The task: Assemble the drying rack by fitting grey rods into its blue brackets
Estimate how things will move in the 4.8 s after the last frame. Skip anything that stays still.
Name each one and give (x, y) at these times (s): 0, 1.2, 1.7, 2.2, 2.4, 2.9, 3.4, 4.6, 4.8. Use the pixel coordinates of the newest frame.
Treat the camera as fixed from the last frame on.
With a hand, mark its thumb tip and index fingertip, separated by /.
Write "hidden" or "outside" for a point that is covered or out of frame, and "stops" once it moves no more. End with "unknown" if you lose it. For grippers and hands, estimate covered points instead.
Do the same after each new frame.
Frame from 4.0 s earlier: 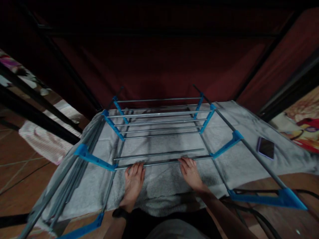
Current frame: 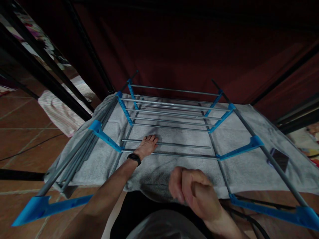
grey metal rod: (166, 143) (170, 146) (175, 148) (170, 145) (171, 145) (171, 143) (173, 145) (173, 150) (173, 150)
left hand: (157, 145)/(158, 141) (157, 148)/(163, 145) (159, 151)/(164, 148) (158, 147)/(161, 145) (160, 148)/(162, 145) (159, 146)/(160, 144) (160, 149)/(161, 145) (160, 152)/(161, 148) (159, 152)/(161, 149)
right hand: (179, 179)/(184, 193) (187, 172)/(182, 171) (188, 172)/(183, 171) (187, 169)/(182, 169) (187, 169)/(183, 167) (198, 160)/(196, 158) (213, 150)/(213, 149) (216, 151)/(213, 153) (216, 151)/(213, 154)

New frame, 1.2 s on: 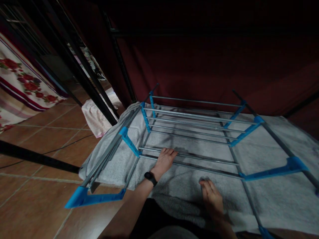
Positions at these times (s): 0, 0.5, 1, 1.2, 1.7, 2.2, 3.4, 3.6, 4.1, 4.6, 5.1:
grey metal rod: (186, 155) (192, 158) (184, 154) (185, 155) (184, 152) (186, 155) (186, 160) (186, 159) (187, 159) (188, 160) (193, 162)
right hand: (204, 187)/(198, 185) (204, 187)/(199, 184) (204, 184)/(198, 182) (204, 183)/(199, 180) (217, 175)/(214, 173) (236, 166)/(235, 165) (239, 167)/(235, 170) (239, 167)/(235, 170) (240, 168)/(235, 170) (240, 168)/(236, 171) (238, 170)/(236, 173)

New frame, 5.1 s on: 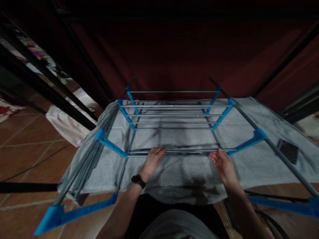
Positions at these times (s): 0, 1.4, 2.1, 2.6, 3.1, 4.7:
grey metal rod: (181, 151) (176, 148) (176, 146) (183, 155) (181, 155) (173, 152)
left hand: (164, 154)/(168, 150) (163, 151)/(168, 147) (161, 150)/(167, 145) (164, 159)/(170, 154) (162, 159)/(168, 154) (229, 155)/(229, 154)
right hand: (219, 150)/(218, 153) (218, 153)/(218, 152) (220, 152)/(220, 151) (219, 158)/(220, 159) (217, 158)/(217, 159) (217, 158)/(216, 164)

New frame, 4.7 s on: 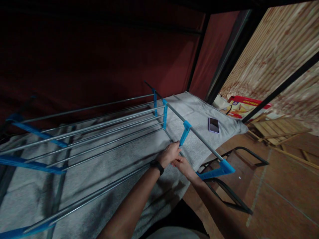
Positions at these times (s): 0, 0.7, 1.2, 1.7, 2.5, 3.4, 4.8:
left hand: (180, 150)/(181, 148) (178, 147)/(180, 148) (180, 148)/(181, 145) (179, 148)/(181, 144) (178, 147)/(181, 145) (178, 149)/(181, 146) (169, 157)/(170, 150)
right hand: (171, 159)/(172, 164) (180, 148)/(178, 146) (181, 148)/(179, 146) (180, 148)/(178, 145) (180, 148)/(178, 146) (180, 149)/(178, 147) (180, 150)/(180, 148)

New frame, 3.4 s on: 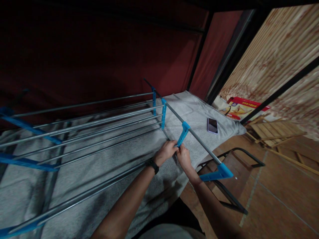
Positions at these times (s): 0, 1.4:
left hand: (176, 148)/(179, 145) (167, 156)/(168, 149)

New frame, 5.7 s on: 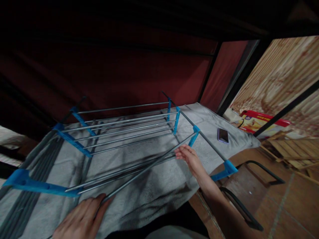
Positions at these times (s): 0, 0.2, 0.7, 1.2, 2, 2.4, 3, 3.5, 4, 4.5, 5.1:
grey metal rod: (137, 176) (132, 172) (144, 154) (143, 152) (151, 149) (153, 147) (153, 148) (153, 148) (149, 149) (150, 148) (138, 149)
left hand: (101, 206)/(107, 197) (118, 183)/(119, 178) (126, 165)/(128, 161) (69, 172)/(68, 161) (18, 196)/(22, 189) (17, 195)/(20, 188) (25, 192)/(23, 188) (22, 193)/(21, 184) (42, 191)/(51, 172) (103, 171)/(114, 154) (111, 162)/(122, 150)
right hand: (181, 148)/(179, 149) (195, 144)/(199, 141) (173, 158)/(171, 150) (147, 154)/(140, 153) (149, 153)/(143, 149) (149, 151)/(143, 147) (149, 152)/(144, 148) (148, 152)/(143, 149) (148, 153)/(143, 149) (148, 152)/(143, 149) (190, 157)/(187, 153)

